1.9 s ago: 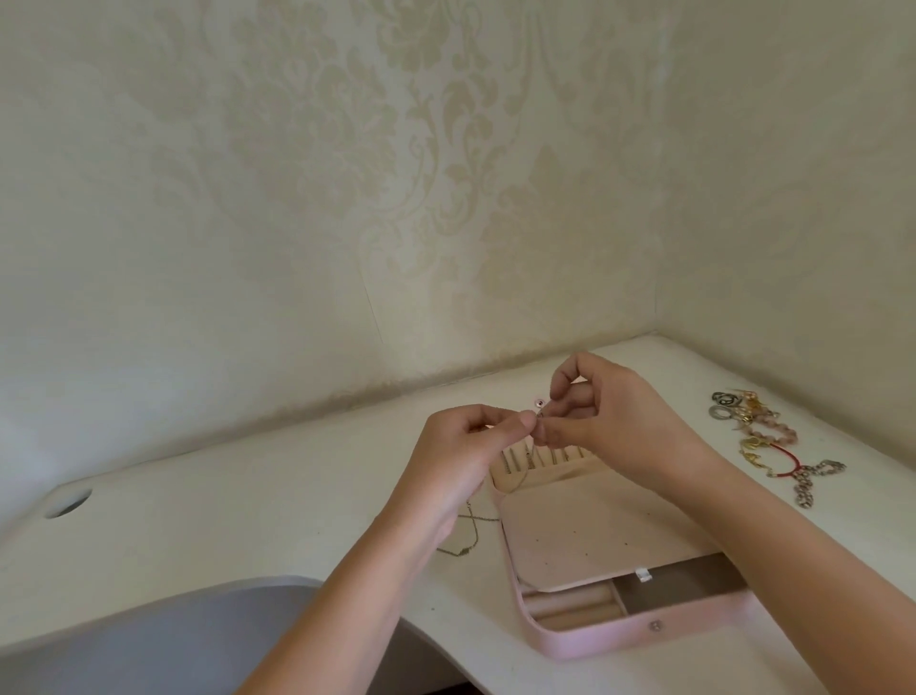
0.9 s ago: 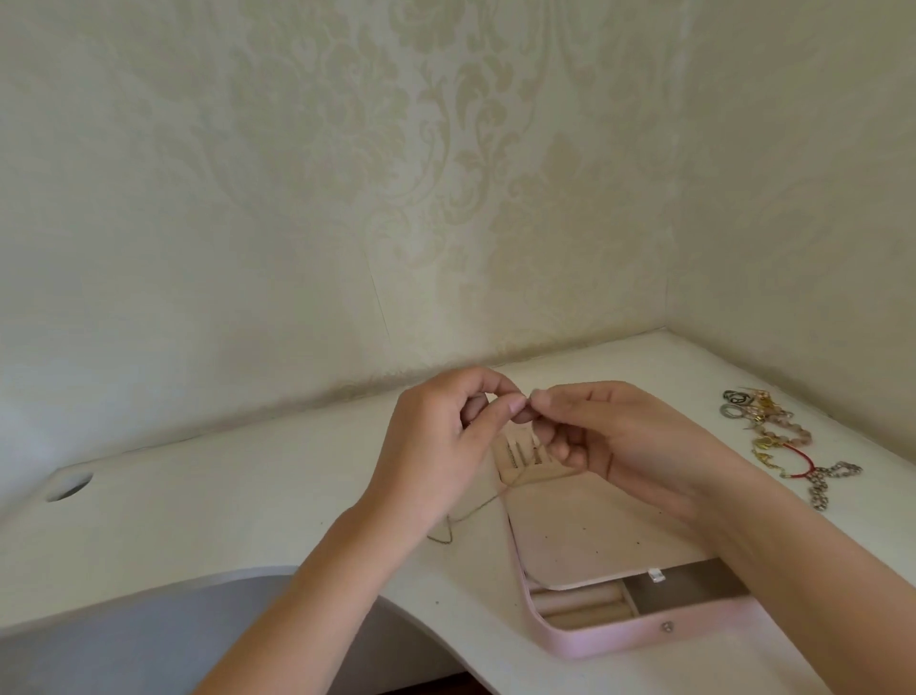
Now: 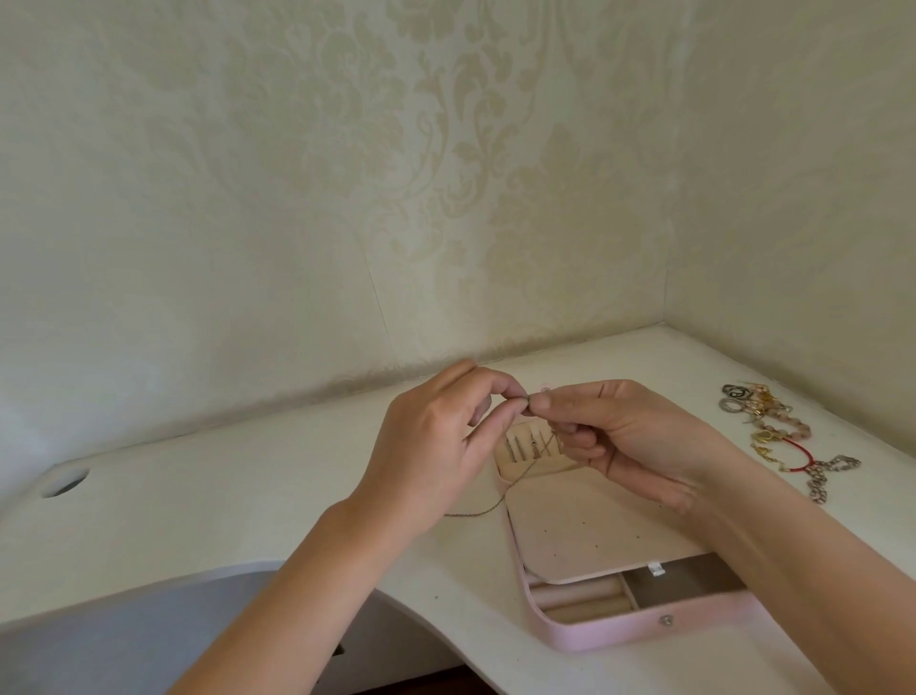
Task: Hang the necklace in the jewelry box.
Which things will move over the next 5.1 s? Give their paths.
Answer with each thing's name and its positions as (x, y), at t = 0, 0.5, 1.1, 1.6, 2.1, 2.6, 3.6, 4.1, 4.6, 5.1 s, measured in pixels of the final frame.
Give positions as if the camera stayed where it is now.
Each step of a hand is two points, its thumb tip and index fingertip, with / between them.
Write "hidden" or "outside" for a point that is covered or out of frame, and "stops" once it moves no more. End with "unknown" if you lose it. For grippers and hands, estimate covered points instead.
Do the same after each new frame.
thin pendant necklace: (487, 510) (462, 515) (459, 514) (459, 518) (459, 515) (455, 508) (447, 518) (443, 519) (449, 526) (441, 522)
left hand: (519, 388)/(514, 392) (511, 392)/(518, 398) (509, 398)/(516, 407) (506, 401)/(518, 423) (436, 391)/(446, 412) (498, 428)/(511, 431) (479, 447)/(490, 452) (488, 445)/(485, 446) (475, 446)/(485, 454) (394, 407)/(399, 418)
right hand: (531, 413)/(516, 418) (527, 402)/(518, 388) (513, 410)/(509, 400) (523, 398)/(506, 390) (534, 416)/(527, 416) (514, 417)/(496, 416) (497, 448)/(476, 422) (492, 447)/(474, 434) (492, 444)/(476, 442) (507, 424)/(493, 424)

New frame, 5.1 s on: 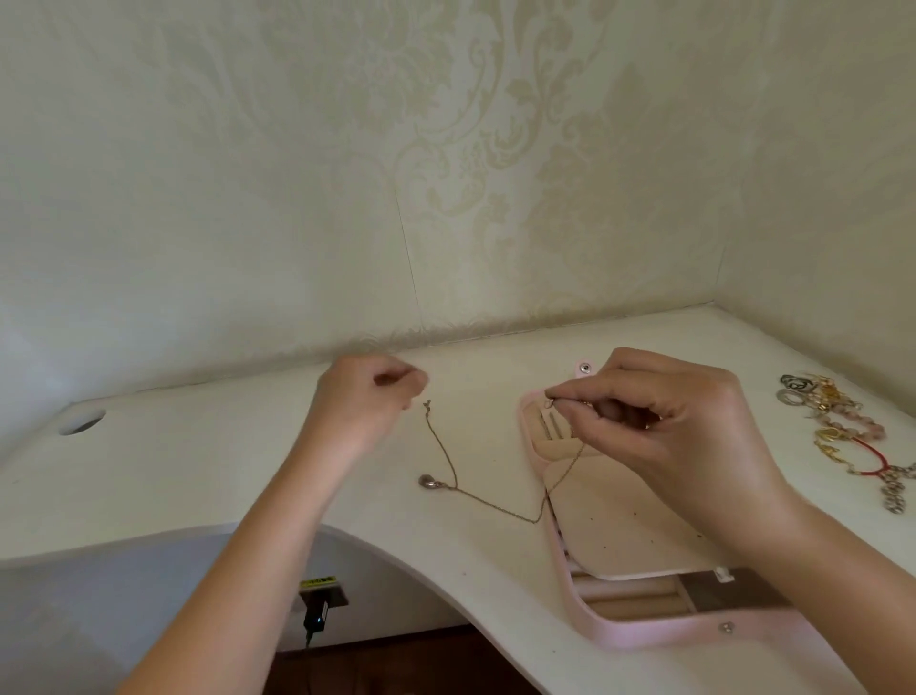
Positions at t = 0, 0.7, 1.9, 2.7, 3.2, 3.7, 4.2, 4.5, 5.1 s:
thin pendant necklace: (484, 502) (494, 506) (521, 478) (545, 500) stops
left hand: (426, 371)/(431, 383) (425, 385)/(429, 413) (557, 379)/(565, 386) (573, 366)/(572, 385) (572, 369)/(571, 387) (572, 374)/(570, 391) (573, 378)/(571, 390) (563, 374)/(561, 391) (555, 383)/(563, 401)
right hand: (566, 400)/(546, 398) (571, 393)/(555, 395) (580, 382)/(583, 376) (588, 375)/(584, 368) (584, 382)/(579, 380) (580, 385)/(579, 386) (579, 386)/(580, 396) (582, 392)/(586, 398) (578, 394)/(576, 402)

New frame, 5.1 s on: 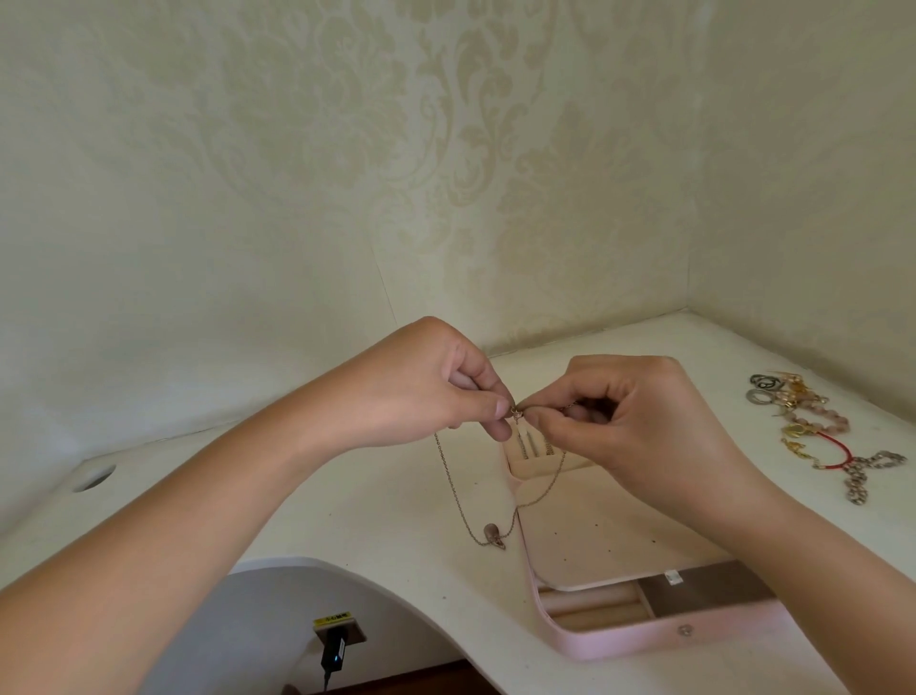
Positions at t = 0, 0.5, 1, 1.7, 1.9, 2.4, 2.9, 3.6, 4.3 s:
thin pendant necklace: (497, 522) (499, 522) (501, 517) (505, 460) (522, 411) (622, 263) (650, 308) (639, 280) (646, 296)
pink jewelry box: (633, 542) (633, 542) (633, 542) (633, 542) (633, 542) (641, 522) (644, 518) (639, 508) (638, 505)
left hand: (505, 407)/(513, 423) (513, 402)/(519, 420) (517, 396)/(519, 409) (515, 350)/(508, 367) (531, 322)/(537, 334) (632, 426)/(619, 402) (647, 421)/(607, 425) (645, 421)/(616, 420) (645, 432)/(615, 433)
right hand: (523, 417)/(520, 424) (527, 412)/(524, 418) (531, 397)/(529, 405) (538, 301)/(535, 325) (531, 218)/(554, 237) (570, 135)/(565, 159) (617, 159)/(609, 180) (625, 112)/(616, 136) (629, 143)/(620, 129)

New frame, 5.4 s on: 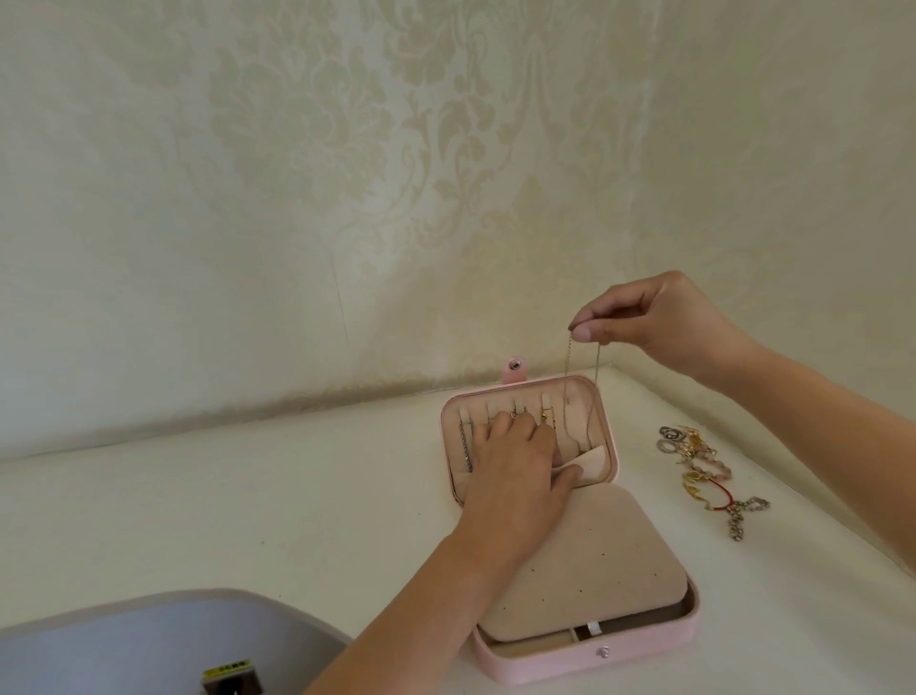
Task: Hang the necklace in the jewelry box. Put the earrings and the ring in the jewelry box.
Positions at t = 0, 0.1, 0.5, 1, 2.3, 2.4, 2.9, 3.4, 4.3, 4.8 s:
thin pendant necklace: (577, 404) (579, 403) (578, 416) (573, 420) (584, 450) (584, 450) (584, 450) hidden hidden hidden
pink jewelry box: (572, 536) (572, 535) (571, 535) (570, 535) (570, 544) (565, 543) (548, 529) (562, 545) (532, 468) (535, 470)
pink beaded bracelet: (710, 467) (710, 467) (710, 467) (710, 467) (710, 467) (710, 467) (710, 467) (710, 467) (697, 444) (690, 432)
left hand: (572, 465)/(546, 464) (575, 466)/(548, 466) (573, 464)/(548, 464) (573, 463)/(548, 464) (481, 423)/(468, 468) (476, 423)/(467, 465) (449, 408)/(482, 432) (500, 437)/(495, 429) (443, 372)/(457, 394) (444, 373)/(459, 393)
right hand: (573, 339)/(574, 328) (575, 335)/(575, 325) (564, 368)/(565, 359) (559, 388)/(557, 378) (563, 419)/(551, 369) (569, 477)/(546, 407) (611, 584)/(570, 528) (625, 412)/(650, 413) (679, 473)/(718, 476) (671, 401)/(662, 404)

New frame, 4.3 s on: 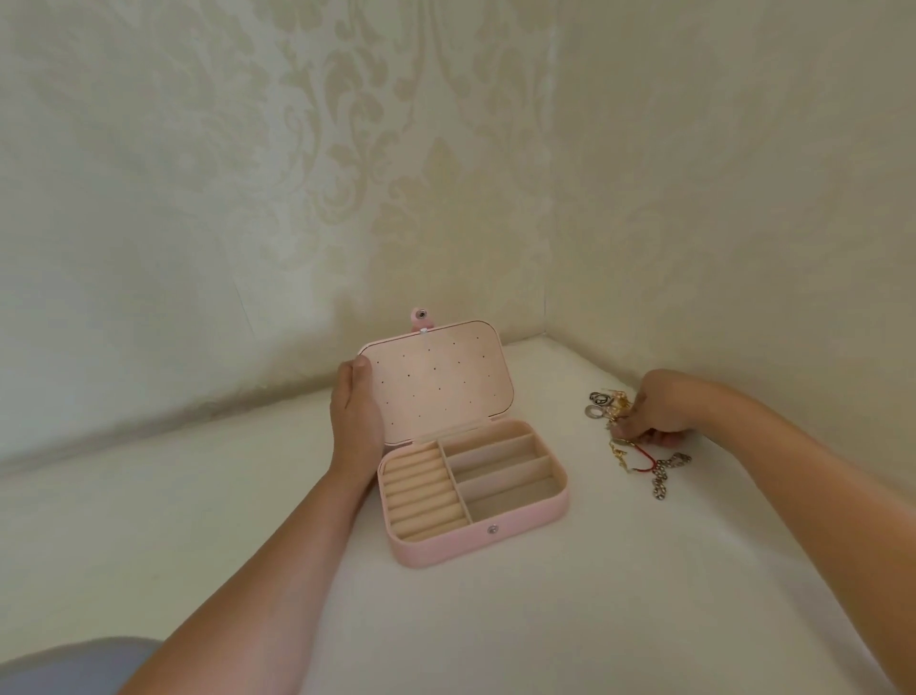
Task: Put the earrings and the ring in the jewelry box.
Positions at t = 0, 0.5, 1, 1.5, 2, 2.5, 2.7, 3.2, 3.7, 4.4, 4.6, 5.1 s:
pink beaded bracelet: (619, 410) (609, 397) (454, 415) (484, 435) (480, 440) stops
red cord bracelet with gold charms: (634, 457) (634, 457) (634, 457) (634, 457) (634, 457) (634, 457) (634, 457) (645, 483) (634, 488) (532, 410) (475, 430) (454, 433)
right hand: (608, 437)/(643, 437) (591, 368)/(582, 371) (456, 393)/(443, 389) (498, 425)/(492, 424) (501, 433)/(451, 448) (641, 469)/(630, 449) (642, 480)/(641, 464) (660, 489)/(650, 469) (633, 483)/(630, 475) (525, 388)/(506, 392) (484, 405)/(466, 403) (461, 410)/(444, 397)

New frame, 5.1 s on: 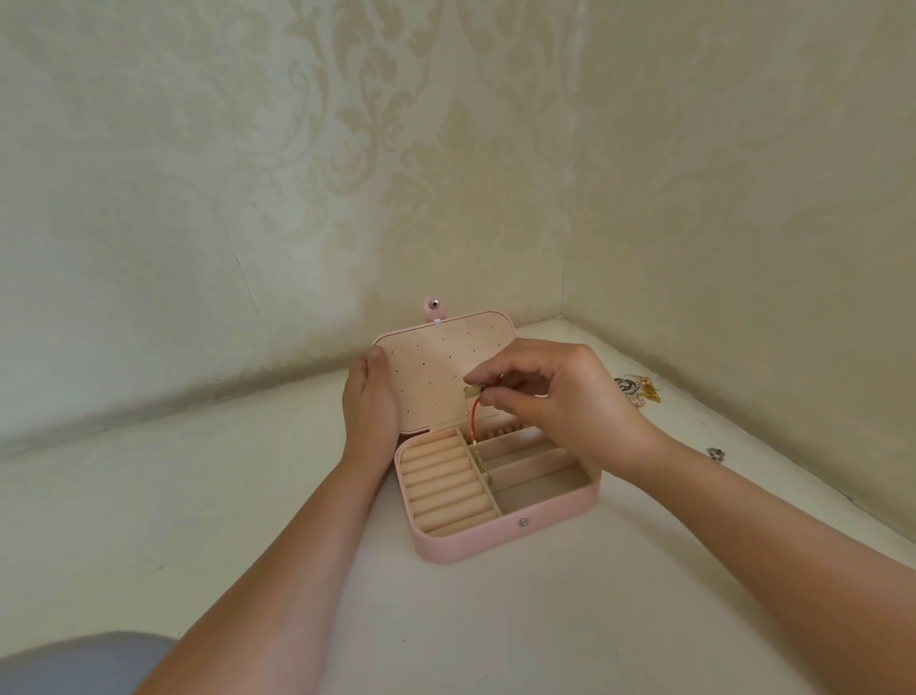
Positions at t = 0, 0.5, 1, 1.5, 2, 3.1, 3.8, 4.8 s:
red cord bracelet with gold charms: (477, 421) (528, 448) (531, 452) (531, 452) (531, 452) (531, 452) (531, 452) hidden
silver chain bracelet: (716, 454) (716, 454) (690, 474) (666, 464) (559, 424) (542, 494) stops
thin metal ring: hidden hidden hidden hidden hidden hidden (608, 392) (427, 445)
right hand: (483, 396)/(467, 383) (552, 437)/(543, 430) (699, 486)/(691, 459) (652, 444)/(666, 441) (548, 378)/(548, 370) (621, 378)/(606, 373) (609, 393)/(606, 387) (426, 447)/(429, 438)

